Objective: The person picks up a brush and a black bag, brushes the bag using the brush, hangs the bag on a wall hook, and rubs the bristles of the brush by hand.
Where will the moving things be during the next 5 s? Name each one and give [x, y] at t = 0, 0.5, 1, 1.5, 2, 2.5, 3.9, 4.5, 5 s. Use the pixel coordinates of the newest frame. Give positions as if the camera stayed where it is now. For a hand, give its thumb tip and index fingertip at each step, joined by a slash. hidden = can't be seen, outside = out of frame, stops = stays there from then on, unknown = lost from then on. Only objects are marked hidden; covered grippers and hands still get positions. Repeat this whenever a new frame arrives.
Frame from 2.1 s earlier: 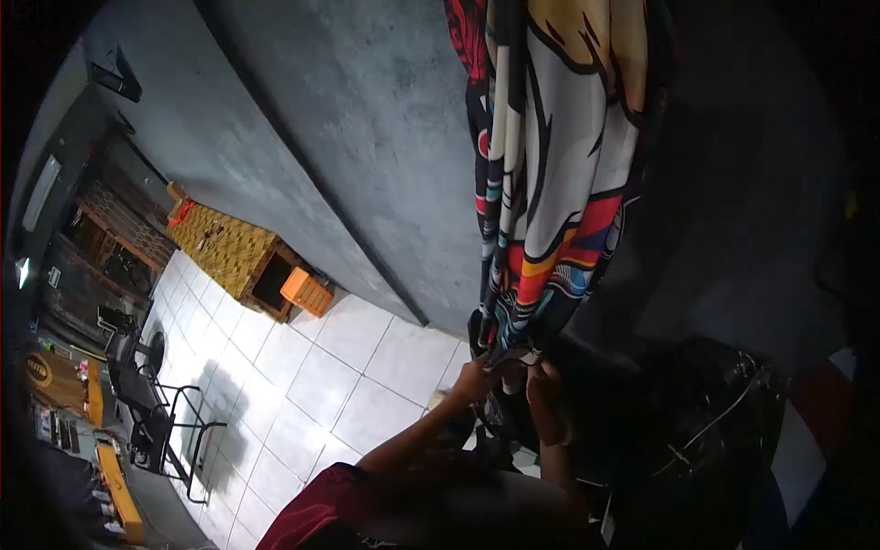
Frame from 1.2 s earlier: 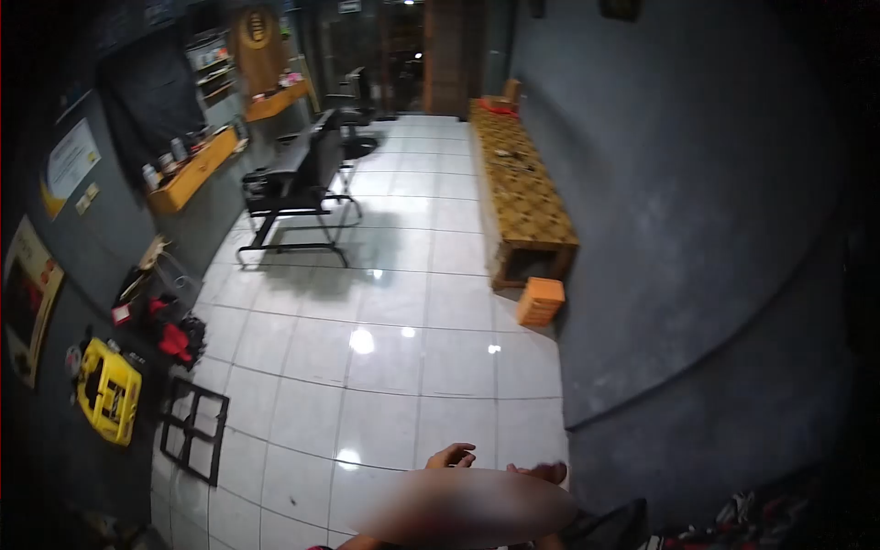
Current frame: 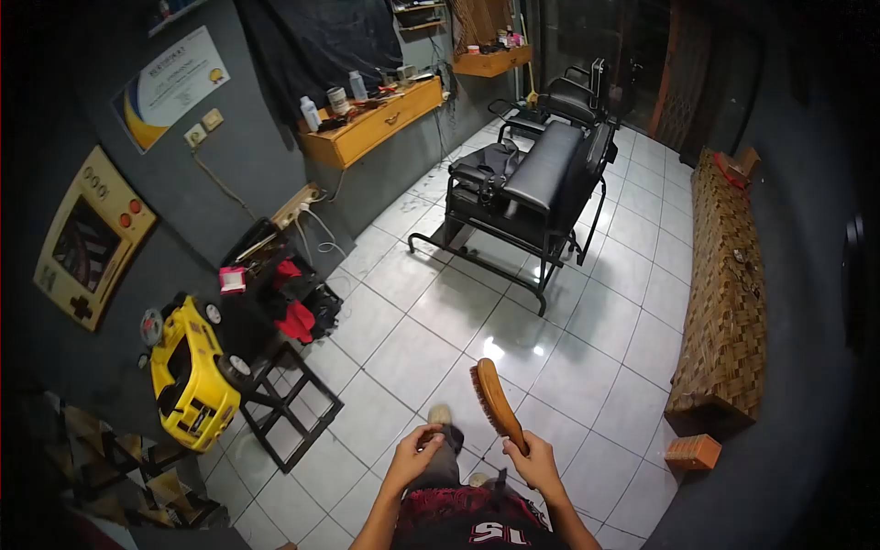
wooden brush: [498, 407] [463, 234] [490, 158] [496, 166] [506, 153] [509, 171] [441, 206] [427, 361] [413, 368]
black bag with strap: [487, 161] [487, 161] [487, 161] [487, 161] [491, 164] [491, 175] [439, 207] [393, 370] [393, 371]
left hand: [440, 437]/[438, 427] [431, 256]/[433, 255] [434, 186]/[434, 186] [485, 168]/[487, 163] [483, 164]/[477, 169] [498, 166]/[479, 179] [381, 203]/[386, 205] [345, 346]/[347, 353] [295, 333]/[306, 325]
right hand: [507, 442]/[512, 442] [473, 255]/[483, 259] [480, 172]/[492, 177] [488, 177]/[500, 177] [487, 158]/[494, 160] [495, 177]/[506, 181] [414, 215]/[425, 215] [388, 375]/[401, 375] [359, 389]/[375, 387]

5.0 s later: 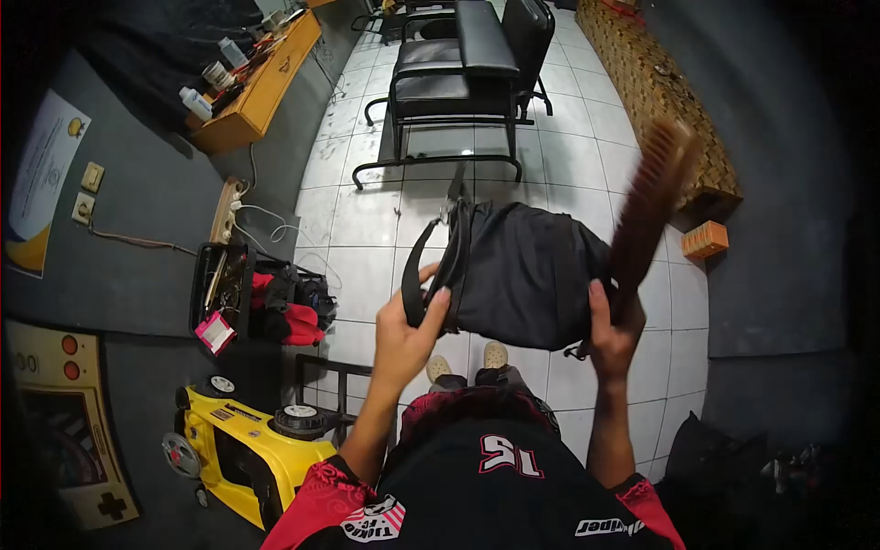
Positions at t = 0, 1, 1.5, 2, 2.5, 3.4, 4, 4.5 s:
wooden brush: [643, 220] [569, 357] [589, 306] [569, 313] [548, 309] [505, 291] [532, 285] [577, 312]
black bag with strap: [516, 275] [499, 355] [517, 330] [494, 338] [478, 341] [478, 343] [488, 336] [478, 358]
left hand: [446, 293]/[442, 275] [460, 341]/[455, 327] [490, 332]/[505, 318] [498, 331]/[517, 313] [507, 292]/[518, 294] [488, 395]/[484, 349] [431, 325]/[456, 332] [380, 329]/[368, 321]
right hand: [591, 286]/[594, 274] [544, 381]/[543, 371] [555, 353]/[560, 348] [527, 363]/[543, 358] [511, 344]/[518, 331] [471, 345]/[485, 340] [508, 372]/[521, 334] [520, 377]/[540, 376]

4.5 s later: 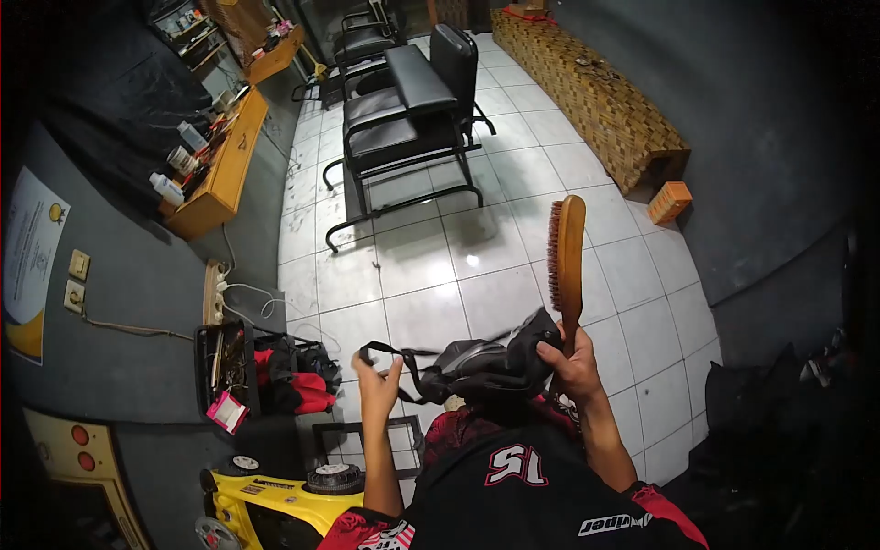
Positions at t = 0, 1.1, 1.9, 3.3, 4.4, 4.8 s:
wooden brush: [568, 272] [680, 334] [680, 322] hidden [555, 231] [552, 264]
black bag with strap: [492, 366] [618, 399] [709, 332] [536, 205] [500, 250] [524, 236]
left hand: [394, 356]/[380, 353] [616, 392]/[608, 385] [692, 323]/[686, 321] [552, 199]/[523, 178] [519, 202]/[524, 200] [521, 189]/[535, 188]
right hand: [538, 347]/[556, 343] [652, 379]/[649, 386] [693, 362]/[686, 362] [574, 289]/[578, 297] [581, 257]/[578, 271] [565, 277]/[567, 280]

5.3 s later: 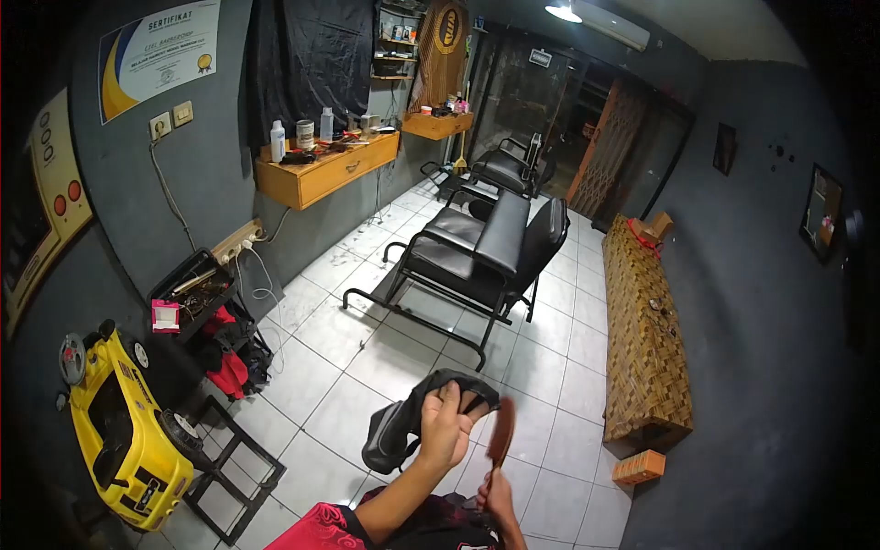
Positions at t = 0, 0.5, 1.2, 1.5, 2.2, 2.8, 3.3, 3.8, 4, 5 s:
wooden brush: [500, 440] [515, 433] [540, 419] [471, 480] [497, 426] [486, 463] [494, 448] [503, 431] [526, 429] [511, 445]
black bag with strap: [417, 415] [445, 413] [437, 419] [444, 419] [439, 429] [424, 421] [439, 432] [422, 428] [434, 431] [464, 452]
left hand: [454, 385]/[462, 383] [474, 373]/[484, 370] [477, 395]/[486, 395] [479, 393]/[487, 394] [478, 410]/[483, 420] [494, 402]/[487, 417] [491, 414]/[479, 431] [483, 409]/[478, 435] [482, 419]/[470, 440] [522, 469]/[504, 474]
right hand: [496, 470]/[483, 485] [481, 483]/[481, 484] [533, 458]/[511, 464] [478, 486]/[479, 495] [503, 464]/[490, 469] [492, 481]/[488, 493] [483, 468]/[483, 477] [511, 457]/[502, 473] [530, 454]/[503, 466] [522, 476]/[511, 489]

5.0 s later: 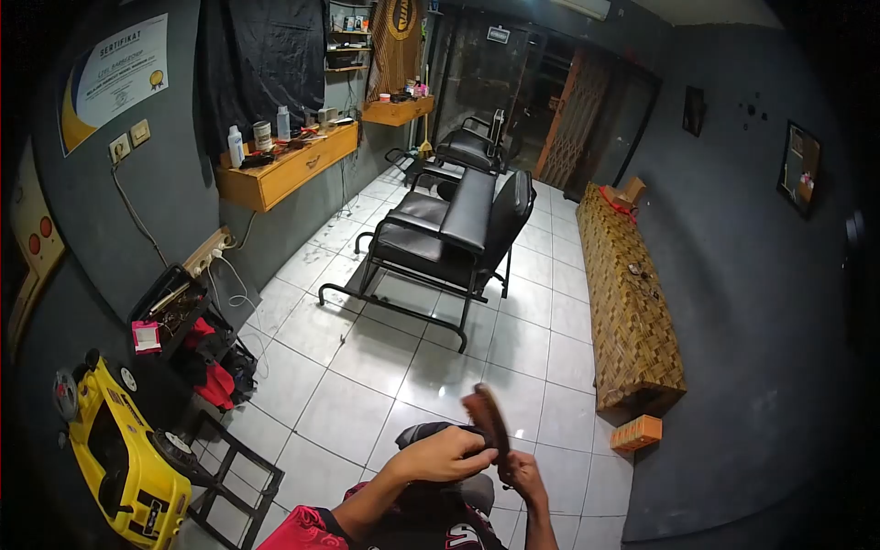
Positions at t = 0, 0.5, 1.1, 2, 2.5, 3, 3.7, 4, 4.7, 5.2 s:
wooden brush: [491, 426] [510, 487] [531, 523] [548, 525] [531, 535] [539, 490] [541, 520] [579, 454] [530, 476] [516, 494]
black bag with strap: [435, 440] [465, 474] [555, 491] [599, 513] [609, 507] [612, 511] [612, 494] [620, 475] [576, 476] [593, 468]
left hand: [496, 453]/[480, 459] [514, 483]/[484, 483] [542, 539]/[522, 537] outside outside outside [611, 478]/[598, 478] [618, 451]/[611, 455] [579, 459]/[549, 440] [582, 468]/[577, 472]
right hand: [505, 457]/[497, 472] [510, 488]/[518, 501] [537, 522]/[550, 521] [547, 516]/[555, 510] [561, 508]/[567, 509] [551, 498]/[554, 498] [545, 522]/[551, 523] [588, 495]/[587, 493] [537, 502]/[528, 507] [526, 513]/[523, 513]

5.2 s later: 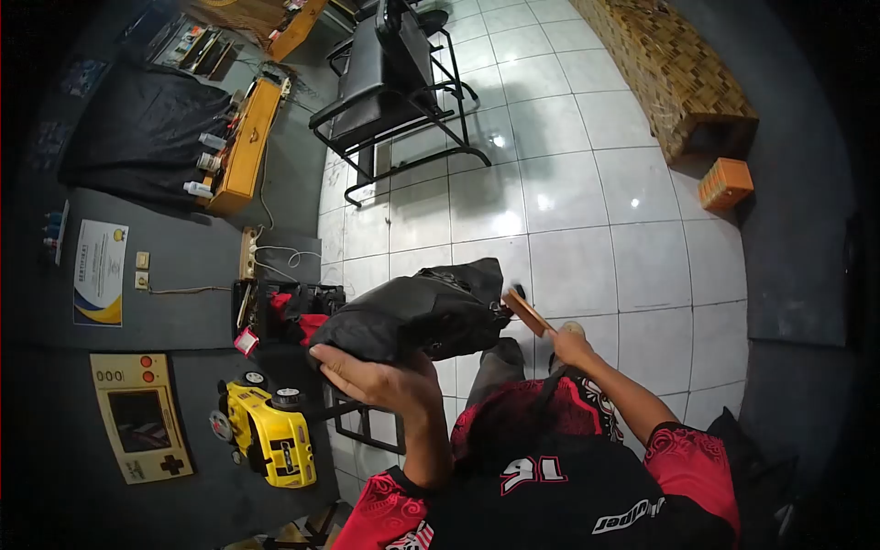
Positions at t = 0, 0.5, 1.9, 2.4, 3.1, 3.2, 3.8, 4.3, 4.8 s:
wooden brush: [531, 316] [499, 267] [455, 302] [444, 328] [471, 368] [473, 342] [467, 275] [474, 321] [510, 271]
black bag with strap: [419, 313] [452, 342] [417, 367] [455, 366] [469, 305] [485, 349] [384, 307] [475, 374] [389, 322]
left hand: [388, 319]/[313, 339] [438, 338]/[451, 344] [417, 386]/[420, 370] [436, 379]/[431, 366] [465, 378]/[472, 371] [463, 383]/[468, 371] [368, 362]/[366, 343] [439, 376]/[452, 365] [381, 370]/[374, 343]
right hand: [548, 339]/[551, 338] [486, 357]/[504, 320] [487, 345]/[487, 338] [487, 357]/[484, 343] [527, 365]/[524, 358] [511, 371]/[508, 360] [444, 298]/[440, 280] [507, 354]/[509, 350] [488, 337]/[474, 319]

